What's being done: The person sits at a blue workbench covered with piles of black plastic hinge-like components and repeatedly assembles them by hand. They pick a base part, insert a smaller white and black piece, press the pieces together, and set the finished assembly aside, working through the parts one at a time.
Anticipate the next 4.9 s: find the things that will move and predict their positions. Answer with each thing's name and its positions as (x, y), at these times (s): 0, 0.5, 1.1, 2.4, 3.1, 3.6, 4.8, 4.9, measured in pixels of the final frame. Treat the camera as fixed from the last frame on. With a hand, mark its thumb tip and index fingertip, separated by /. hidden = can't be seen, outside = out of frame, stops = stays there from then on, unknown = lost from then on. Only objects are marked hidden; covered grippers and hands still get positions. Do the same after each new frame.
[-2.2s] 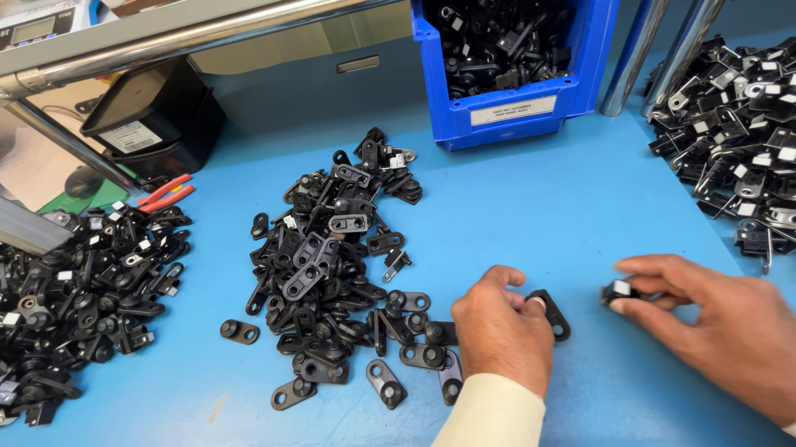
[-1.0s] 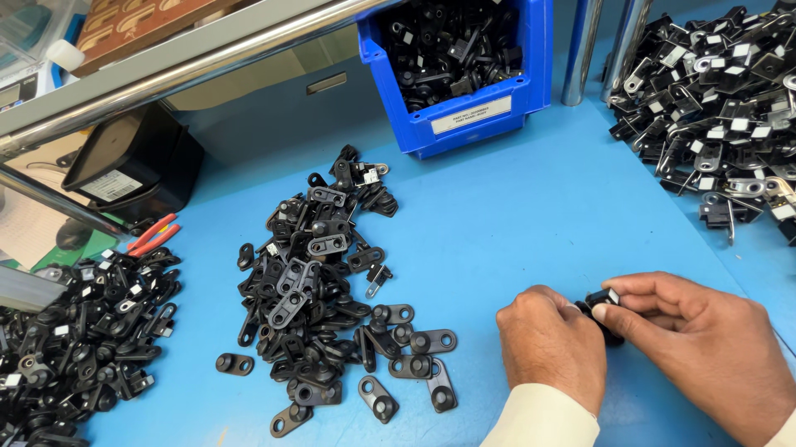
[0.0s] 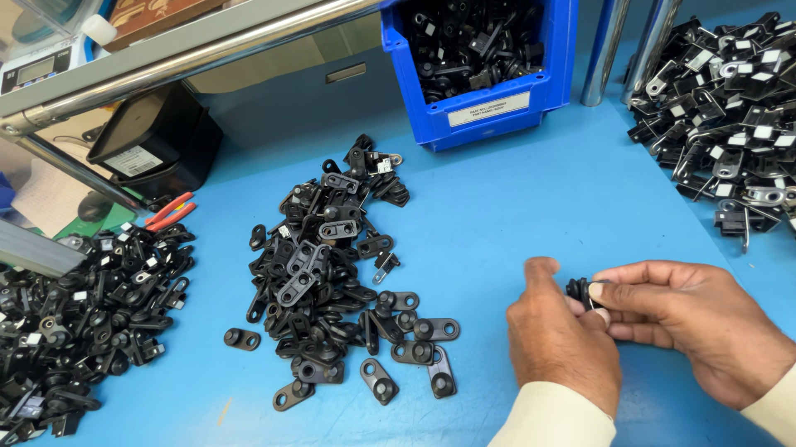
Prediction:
black oval plastic base plate: (576, 293) (579, 302) (570, 305) (567, 295) (552, 279) (546, 267) (559, 276) (554, 279)
black and white insert with metal bracket: (587, 294) (585, 300) (571, 297) (568, 290) (548, 277) (540, 271) (565, 272) (559, 274)
left hand: (590, 317)/(558, 278) (577, 328)/(571, 305) (576, 318)/(550, 292) (572, 308)/(559, 272) (560, 287)/(534, 267) (555, 269)/(523, 258) (570, 282)/(561, 281) (565, 285)/(552, 284)
right hand: (606, 289)/(600, 289) (609, 289)/(599, 293) (601, 296)/(594, 314) (613, 306)/(605, 316) (588, 310)/(586, 281) (589, 288)/(583, 270) (581, 262)/(570, 281) (583, 268)/(572, 279)

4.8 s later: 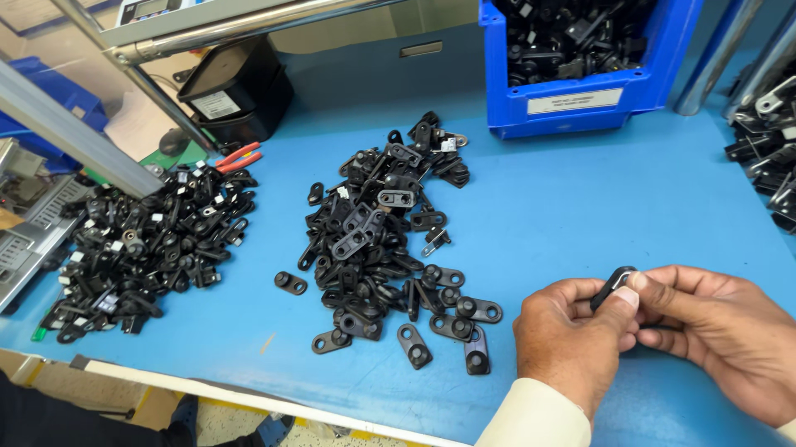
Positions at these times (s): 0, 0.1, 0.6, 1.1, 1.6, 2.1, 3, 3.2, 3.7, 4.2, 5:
black oval plastic base plate: (612, 287) (606, 289) (599, 275) (595, 277) (608, 283) (613, 294) (618, 285) (616, 282) (624, 290) (632, 297) (649, 305)
black and white insert with metal bracket: (619, 284) (613, 285) (609, 271) (603, 272) (617, 279) (617, 289) (627, 283) (617, 275) (634, 285) (634, 288) (653, 299)
left hand: (629, 293)/(617, 291) (622, 295)/(606, 292) (609, 277)/(600, 277) (611, 283)/(587, 281) (617, 285)/(614, 287) (602, 291)/(610, 298) (628, 284)/(621, 290) (612, 283)/(616, 291) (626, 284)/(610, 286) (625, 287)/(629, 298) (650, 330)/(627, 292)
right hand: (638, 279)/(620, 295) (638, 285)/(623, 294) (635, 270)/(618, 285) (633, 279)/(616, 281) (634, 281)/(619, 290) (644, 289)/(636, 274) (657, 298)/(672, 274) (681, 292)/(672, 299) (661, 319)/(648, 312) (664, 310)/(650, 322) (692, 298)/(666, 305)

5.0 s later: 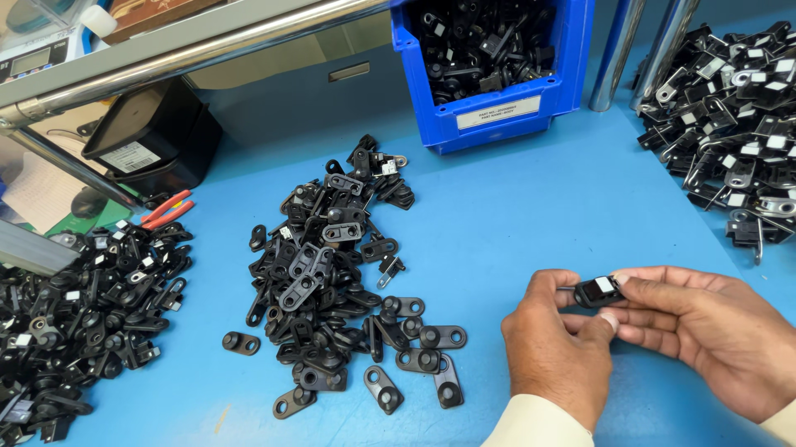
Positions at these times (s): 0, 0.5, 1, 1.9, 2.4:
black oval plastic base plate: (599, 294) (580, 302) hidden hidden hidden
black and white insert with metal bracket: (602, 288) (578, 294) hidden hidden hidden
left hand: (604, 321)/(577, 287) (576, 332)/(544, 295) (508, 315)/(505, 295) (433, 231)/(438, 219) (455, 292)/(458, 272)
right hand: (635, 280)/(614, 289) (591, 271)/(592, 276) (553, 221)/(542, 214) (543, 288)/(533, 282) (466, 187)/(463, 173)

